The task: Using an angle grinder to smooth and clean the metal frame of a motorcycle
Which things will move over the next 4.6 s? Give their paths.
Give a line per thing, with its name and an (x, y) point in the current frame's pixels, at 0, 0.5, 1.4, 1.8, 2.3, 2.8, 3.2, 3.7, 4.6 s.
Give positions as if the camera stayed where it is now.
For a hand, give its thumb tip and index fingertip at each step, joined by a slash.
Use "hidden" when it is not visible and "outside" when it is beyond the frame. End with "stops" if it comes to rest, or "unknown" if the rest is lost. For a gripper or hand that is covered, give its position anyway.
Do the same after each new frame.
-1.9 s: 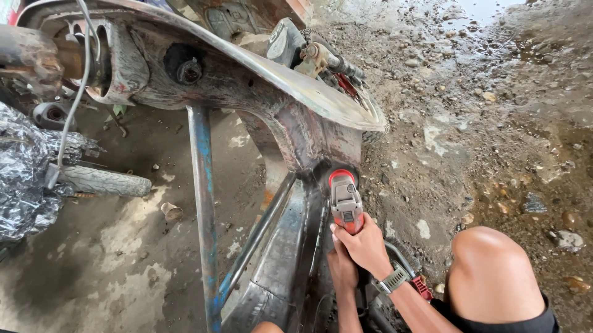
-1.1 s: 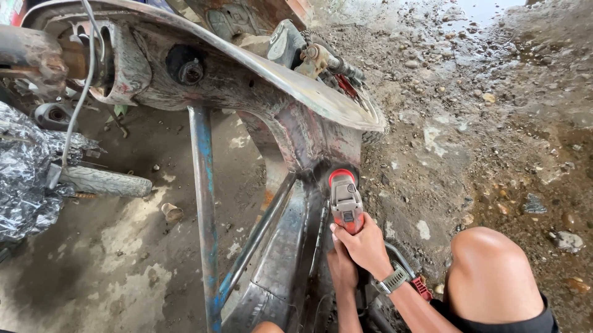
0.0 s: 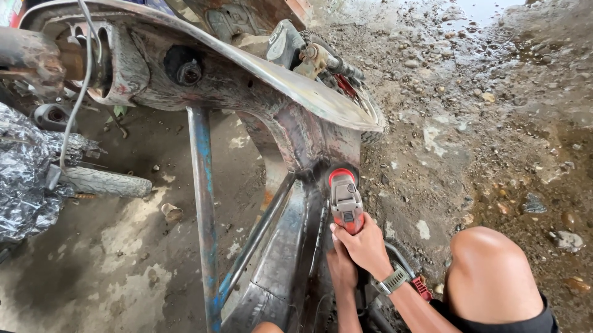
red and grey angle grinder: (347, 206) (347, 208) (347, 208) (347, 209) (347, 207) (347, 207) (347, 209) (347, 209) (344, 218)
left hand: (336, 233)/(360, 251) (336, 234)/(359, 252) (337, 234)/(361, 253) (336, 234)/(361, 252) (337, 234)/(360, 253) (337, 234)/(360, 250) (337, 235)/(360, 255) (338, 235)/(361, 253) (336, 246)/(358, 244)
right hand: (333, 228)/(346, 226) (333, 228)/(346, 228) (334, 229)/(348, 229) (335, 230)/(346, 227) (335, 228)/(347, 227) (335, 228)/(348, 229) (334, 229)/(347, 229) (335, 230)/(349, 230) (333, 242)/(345, 236)

